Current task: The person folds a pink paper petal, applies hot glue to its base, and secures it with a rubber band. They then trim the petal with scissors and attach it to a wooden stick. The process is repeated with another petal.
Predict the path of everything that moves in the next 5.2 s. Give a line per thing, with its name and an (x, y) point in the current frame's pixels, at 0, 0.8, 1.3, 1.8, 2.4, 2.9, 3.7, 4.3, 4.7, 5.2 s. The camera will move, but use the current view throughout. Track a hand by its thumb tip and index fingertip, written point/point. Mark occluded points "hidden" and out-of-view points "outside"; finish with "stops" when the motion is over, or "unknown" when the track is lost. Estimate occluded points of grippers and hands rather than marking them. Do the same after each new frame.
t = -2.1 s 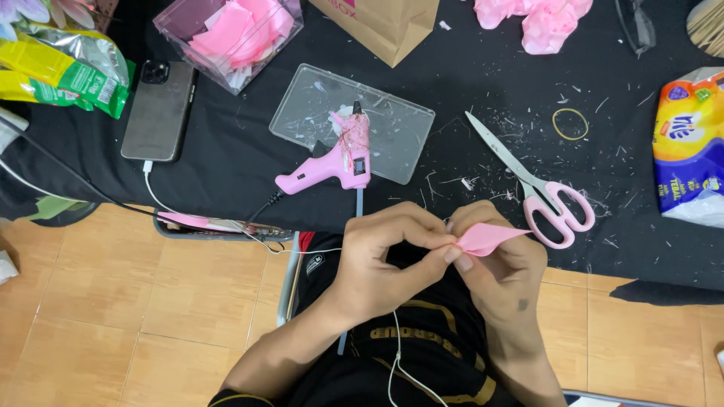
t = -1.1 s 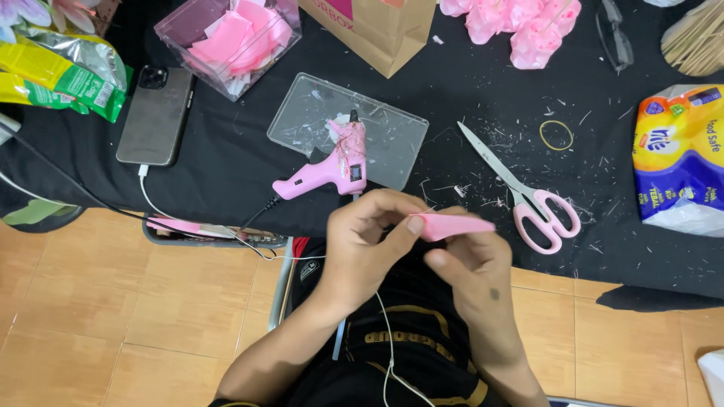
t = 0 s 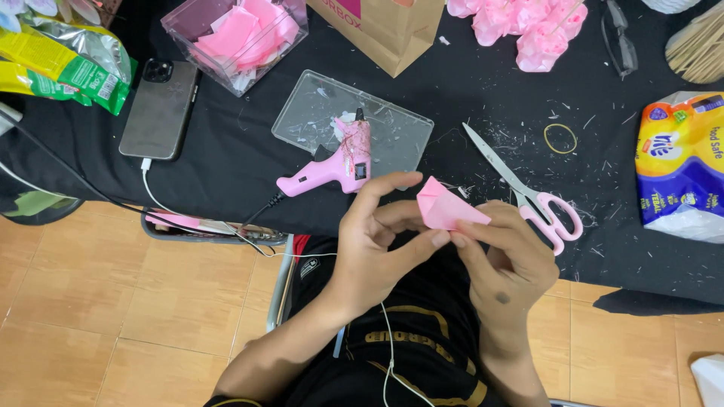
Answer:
pink folded petal: (446, 208) (438, 207) (435, 206) (436, 207) (432, 217) (436, 220) (429, 219) (431, 222) stops
left hand: (444, 238)/(419, 179) (436, 225)/(440, 220) (424, 213)/(438, 212) (434, 223)/(434, 212) (437, 229)/(416, 173) (446, 235)/(447, 229) (435, 229)/(433, 230) (437, 236)/(436, 234) (436, 238)/(436, 239) (444, 248)/(440, 235)
right hand: (456, 229)/(460, 225) (450, 235)/(448, 217) (442, 237)/(442, 230) (444, 228)/(457, 220) (446, 225)/(448, 222) (449, 232)/(449, 232) (450, 238)/(458, 226) (441, 238)/(447, 235) (445, 237)/(454, 233) (450, 234)/(477, 218)

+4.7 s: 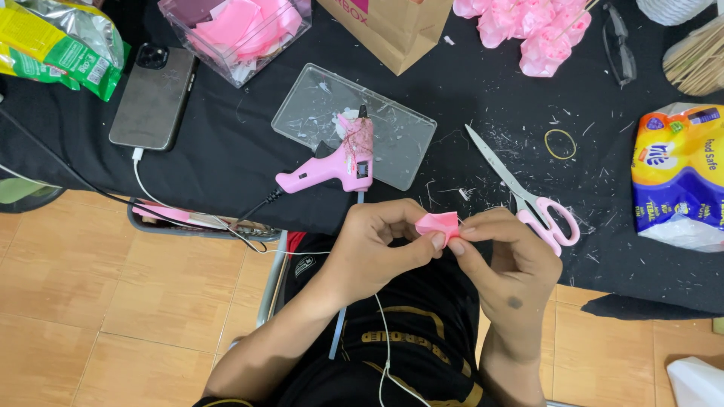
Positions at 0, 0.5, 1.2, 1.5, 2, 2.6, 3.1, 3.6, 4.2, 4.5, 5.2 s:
pink folded petal: (438, 225) (442, 226) (431, 226) (431, 230) (434, 232) (431, 237) (455, 229) (451, 238) (426, 209) (412, 200) (399, 174)
pink-handled scissors: (521, 194) (521, 194) (521, 194) (521, 194) (521, 194) (521, 194) (521, 194) (522, 202) (523, 227) (516, 232) (449, 252)
left hand: (444, 241)/(443, 241) (451, 250)/(447, 237) (442, 235)/(439, 241) (441, 238)/(434, 248) (448, 241)/(442, 252) (446, 248)/(438, 210) (463, 252)/(471, 245) (465, 249)/(475, 228) (437, 225)/(442, 182) (424, 214)/(425, 176) (408, 188)/(408, 152)
right hand: (450, 239)/(461, 236) (456, 236)/(485, 221) (448, 243)/(480, 225) (450, 249)/(477, 233) (453, 255)/(486, 243) (454, 253)/(480, 255) (470, 249)/(497, 267) (516, 260)/(545, 202) (533, 276)/(566, 220) (500, 294)/(506, 243) (458, 315)/(451, 252)

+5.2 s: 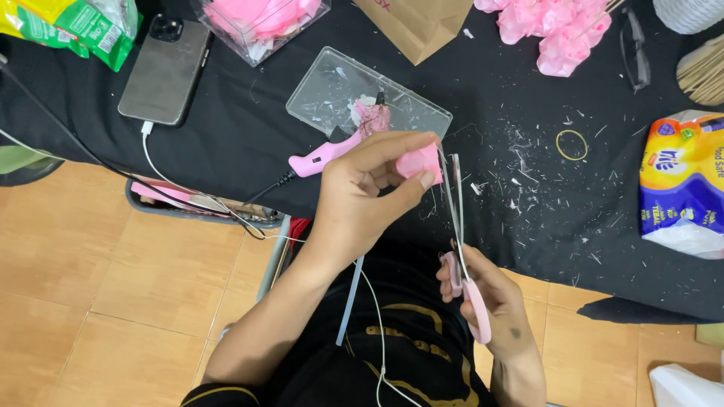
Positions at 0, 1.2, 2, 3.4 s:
pink folded petal: (421, 163) (425, 165) (426, 168) (439, 182)
left hand: (429, 178)/(432, 140) (433, 181)/(435, 134) (430, 185)/(437, 140) (442, 196)/(449, 163)
right hand: (467, 307)/(460, 246) (450, 288)/(446, 236) (450, 286)/(444, 236) (457, 293)/(449, 230)

